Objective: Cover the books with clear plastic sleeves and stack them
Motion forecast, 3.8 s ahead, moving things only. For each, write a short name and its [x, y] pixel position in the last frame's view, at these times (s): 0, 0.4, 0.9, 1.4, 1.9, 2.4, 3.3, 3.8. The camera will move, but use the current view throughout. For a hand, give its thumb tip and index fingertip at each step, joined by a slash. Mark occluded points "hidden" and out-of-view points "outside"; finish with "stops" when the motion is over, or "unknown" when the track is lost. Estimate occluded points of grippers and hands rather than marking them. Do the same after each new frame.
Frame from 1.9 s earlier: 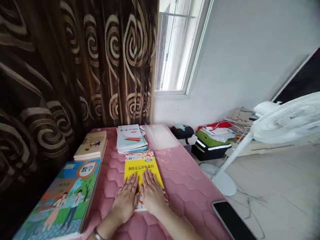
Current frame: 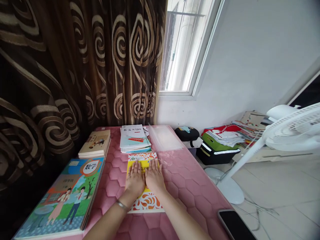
left hand: [142, 173]/[140, 163] [134, 200]/[135, 184] [127, 198]/[133, 183] [129, 197]/[132, 182] [142, 210]/[147, 198] [128, 206]/[133, 200] [125, 207]/[130, 199] [139, 205]/[144, 200]
right hand: [147, 170]/[151, 161] [152, 195]/[154, 180] [159, 190]/[156, 177] [158, 188]/[156, 176] [149, 206]/[147, 203] [164, 202]/[163, 201] [167, 203]/[165, 201] [151, 204]/[150, 200]

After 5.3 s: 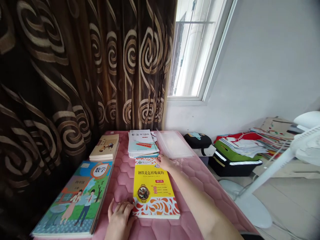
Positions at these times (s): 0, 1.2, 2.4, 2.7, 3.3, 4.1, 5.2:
yellow book with orange-and-white patterned borders: [152, 183] [155, 181] [155, 176] stops
left hand: [132, 214]/[135, 207] [125, 175]/[126, 172] [134, 189]/[138, 183] [150, 195]/[153, 189] [131, 193]/[135, 190] [148, 192]/[154, 188] [128, 193]/[135, 191]
right hand: [156, 159]/[157, 158] [183, 187]/[181, 191] [182, 185]/[180, 186] [165, 191]/[165, 191] [183, 192]/[181, 191] [163, 193]/[164, 189] [177, 175]/[173, 175]

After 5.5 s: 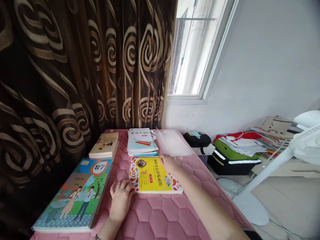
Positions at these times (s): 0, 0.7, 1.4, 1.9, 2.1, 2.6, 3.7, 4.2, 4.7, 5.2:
yellow book with orange-and-white patterned borders: [153, 174] [149, 194] [150, 182] stops
left hand: [129, 191]/[134, 189] [123, 183]/[125, 173] [134, 175]/[135, 165] unknown
right hand: [160, 160]/[159, 159] [169, 188]/[170, 190] [169, 188]/[166, 187] [169, 185]/[165, 182] [170, 194]/[167, 189] [153, 213]/[153, 212] [159, 214]/[157, 212] [171, 213]/[168, 211] [171, 213]/[169, 211] [165, 213]/[162, 211]

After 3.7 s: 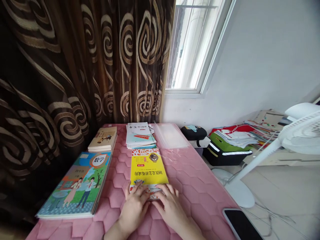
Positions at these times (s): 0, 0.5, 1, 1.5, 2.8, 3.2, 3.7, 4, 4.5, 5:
yellow book with orange-and-white patterned borders: [149, 171] [149, 172] [148, 171] [148, 171] [147, 180] [145, 183] [149, 165] stops
left hand: [144, 200]/[150, 195] [134, 200]/[139, 195] [135, 200]/[139, 196] [136, 199]/[141, 196] [117, 195]/[127, 185] [118, 204]/[113, 195] [129, 166]/[126, 158] [128, 168]/[128, 159] [145, 181]/[150, 175] [136, 178]/[141, 174]
right hand: [156, 200]/[155, 198] [168, 198]/[165, 197] [168, 199]/[166, 197] [162, 199]/[160, 197] [154, 156]/[157, 159] [166, 166]/[166, 170] [172, 169]/[172, 175] [171, 167]/[171, 172] [161, 175]/[161, 175] [162, 178]/[162, 178]

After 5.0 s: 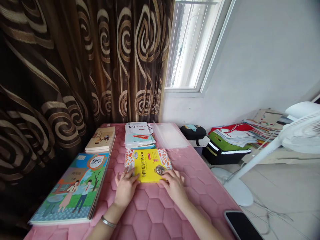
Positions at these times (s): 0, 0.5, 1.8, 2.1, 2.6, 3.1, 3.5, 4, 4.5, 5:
yellow book with orange-and-white patterned borders: [148, 165] [148, 165] [149, 164] [148, 164] [149, 165] [148, 184] [147, 175] stops
left hand: [135, 180]/[140, 176] [125, 182]/[127, 175] [124, 179]/[130, 178] [122, 179]/[129, 177] [122, 181]/[128, 178] [130, 191]/[130, 189] [131, 166]/[130, 167] [159, 206]/[158, 189] [155, 189]/[158, 191] [150, 182]/[150, 195]
right hand: [162, 179]/[161, 179] [171, 179]/[173, 181] [170, 179]/[170, 181] [175, 179]/[172, 182] [149, 154]/[149, 151] [155, 166]/[160, 167] [161, 169]/[163, 174] [164, 173]/[162, 175] [167, 174]/[163, 175] [167, 174]/[162, 175]

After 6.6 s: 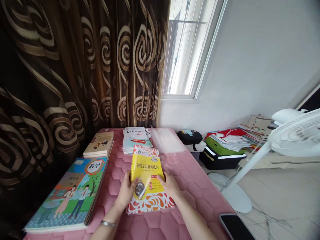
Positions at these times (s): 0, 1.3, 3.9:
yellow book with orange-and-white patterned borders: [147, 177] [145, 158] [139, 158]
left hand: [139, 176]/[135, 175] [136, 149]/[138, 150] [129, 152]/[128, 153]
right hand: [158, 174]/[159, 175] [153, 147]/[153, 153] [150, 152]/[151, 157]

